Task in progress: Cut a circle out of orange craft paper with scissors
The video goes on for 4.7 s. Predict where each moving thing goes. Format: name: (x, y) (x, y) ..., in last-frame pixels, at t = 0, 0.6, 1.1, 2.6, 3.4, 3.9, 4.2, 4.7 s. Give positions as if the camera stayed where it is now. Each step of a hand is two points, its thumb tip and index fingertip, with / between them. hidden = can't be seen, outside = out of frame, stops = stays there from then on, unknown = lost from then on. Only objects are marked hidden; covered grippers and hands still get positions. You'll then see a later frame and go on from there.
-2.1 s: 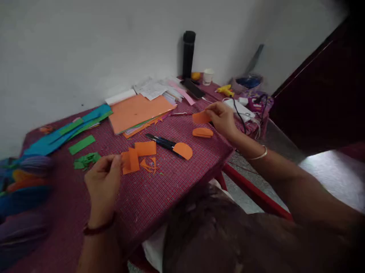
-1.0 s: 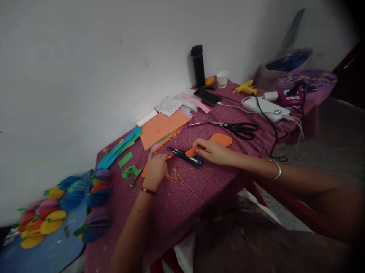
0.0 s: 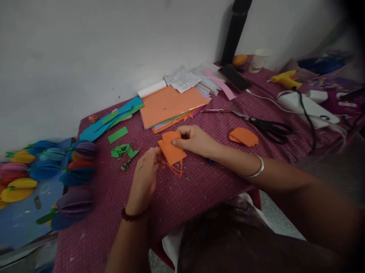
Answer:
orange craft paper piece: (172, 149) (172, 149) (174, 153) (165, 142) (166, 146) (170, 149) (171, 147) (175, 150)
orange paper rectangles: (163, 146) (164, 145) (161, 148) hidden hidden hidden hidden (155, 155)
rounded orange paper piece: (171, 140) (176, 147) (176, 151) hidden hidden hidden hidden hidden
left hand: (157, 148)/(167, 154) (168, 153)/(166, 159) (172, 156)/(169, 163) (166, 151)/(163, 155) (168, 152)/(166, 163) (172, 156)/(172, 166) (175, 157)/(173, 165) (176, 159)/(174, 169)
right hand: (171, 143)/(179, 144) (177, 149)/(180, 148) (172, 152)/(176, 152) (165, 155)/(165, 152) (172, 140)/(176, 141) (173, 144)/(177, 141) (173, 143)/(180, 145) (174, 144)/(182, 145)

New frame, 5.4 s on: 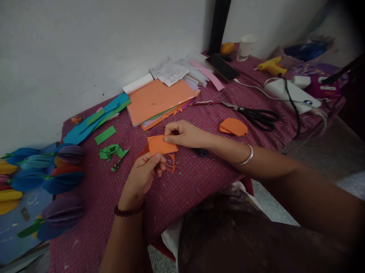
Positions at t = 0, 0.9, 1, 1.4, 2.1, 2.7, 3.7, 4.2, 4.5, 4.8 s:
black-handled scissors: (252, 114) (252, 114) (252, 114) (252, 114) (252, 114) (252, 114) (252, 114) (253, 113) (251, 112) (260, 101)
orange craft paper piece: (163, 145) (162, 145) (162, 145) (162, 146) (153, 141) (151, 140) (147, 149) (139, 149) (140, 151) (138, 152)
left hand: (164, 154)/(165, 162) (164, 153)/(165, 162) (164, 154)/(165, 162) (163, 155)/(165, 162) (155, 151)/(159, 159) (154, 151)/(161, 155) (155, 152)/(154, 149) (146, 151)/(145, 150) (147, 153)/(139, 148) (145, 154)/(138, 149)
right hand: (163, 139)/(171, 140) (164, 140)/(171, 141) (164, 140)/(171, 141) (164, 140)/(171, 140) (156, 148)/(161, 147) (158, 146)/(163, 149) (160, 151)/(165, 154) (256, 118)/(253, 117) (260, 108)/(259, 106) (258, 113)/(252, 97)

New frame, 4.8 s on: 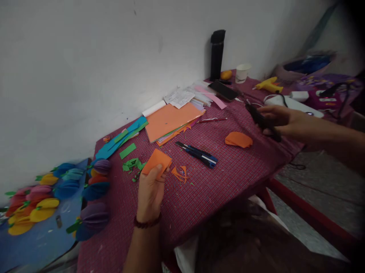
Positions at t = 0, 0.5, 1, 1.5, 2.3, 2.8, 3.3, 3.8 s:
black-handled scissors: (258, 117) (172, 161) (172, 164) (173, 163) (182, 159) (189, 163) stops
orange craft paper piece: (157, 162) (137, 163) (140, 163) (141, 162) (147, 163) (157, 163) stops
left hand: (162, 164)/(157, 160) (143, 163)/(137, 161) (146, 161)/(141, 160) (147, 161)/(142, 158) (152, 164)/(147, 162) (162, 164)/(159, 163) (164, 164)/(160, 163) (165, 164)/(161, 158)
right hand: (258, 127)/(251, 113) (186, 170)/(166, 157) (182, 175)/(166, 161) (181, 175)/(167, 161) (192, 167)/(176, 157) (199, 172)/(182, 163) (196, 175)/(181, 161) (199, 174)/(186, 163)

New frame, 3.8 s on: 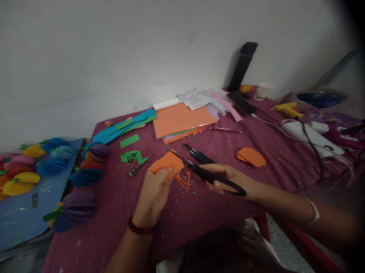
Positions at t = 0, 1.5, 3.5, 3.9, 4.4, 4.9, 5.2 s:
black-handled scissors: (204, 174) (213, 179) (229, 181) (225, 181) (219, 181) stops
orange craft paper piece: (167, 165) (177, 170) (181, 179) (181, 178) (180, 175) stops
left hand: (175, 166)/(171, 158) (183, 174)/(177, 163) (184, 184)/(182, 180) (187, 184)/(186, 179) (186, 178)/(188, 173) (186, 179)/(186, 175) (185, 179)/(185, 173)
right hand: (213, 187)/(194, 169) (221, 195)/(199, 173) (240, 196)/(213, 179) (237, 197)/(209, 177) (229, 196)/(205, 177) stops

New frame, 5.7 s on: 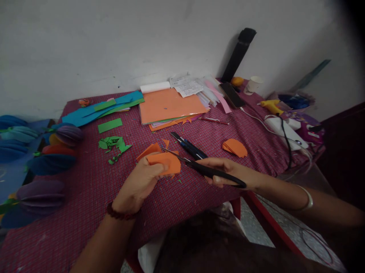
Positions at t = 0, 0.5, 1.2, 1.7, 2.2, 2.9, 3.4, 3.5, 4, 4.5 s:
black-handled scissors: (202, 169) (205, 171) (213, 175) (210, 175) (214, 174) (218, 172) (219, 154) (211, 142) (180, 142) (188, 141)
orange craft paper piece: (166, 163) (166, 166) (173, 173) (176, 176) (178, 177) (179, 180) (177, 176) (173, 172) (169, 165) (165, 157)
left hand: (172, 167)/(172, 162) (170, 170)/(171, 164) (176, 180)/(181, 171) (178, 182)/(184, 175) (177, 184)/(180, 179) (176, 187)/(182, 184) (174, 184)/(178, 182) (172, 180)/(178, 176) (170, 170)/(172, 171) (168, 163)/(169, 156)
right hand: (212, 182)/(192, 165) (213, 183)/(193, 167) (225, 188)/(198, 171) (221, 188)/(197, 172) (222, 187)/(198, 173) (228, 184)/(202, 172) (224, 164)/(204, 152) (214, 154)/(198, 142) (183, 156)/(182, 155) (172, 162)/(179, 162)

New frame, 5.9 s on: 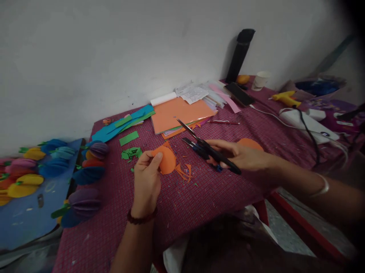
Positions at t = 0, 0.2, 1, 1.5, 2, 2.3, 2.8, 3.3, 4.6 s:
black-handled scissors: (208, 153) (220, 164) (217, 175) (213, 172) stops
orange craft paper piece: (164, 159) (165, 158) (181, 172) (183, 170) (182, 169) (182, 168) (182, 169) (182, 171) (183, 173)
left hand: (163, 152)/(158, 155) (162, 152)/(157, 155) (182, 163)/(177, 164) (184, 162)/(179, 164) (183, 161)/(177, 165) (182, 160)/(176, 165) (183, 161)/(177, 165) (184, 162)/(179, 164) (186, 164)/(179, 167)

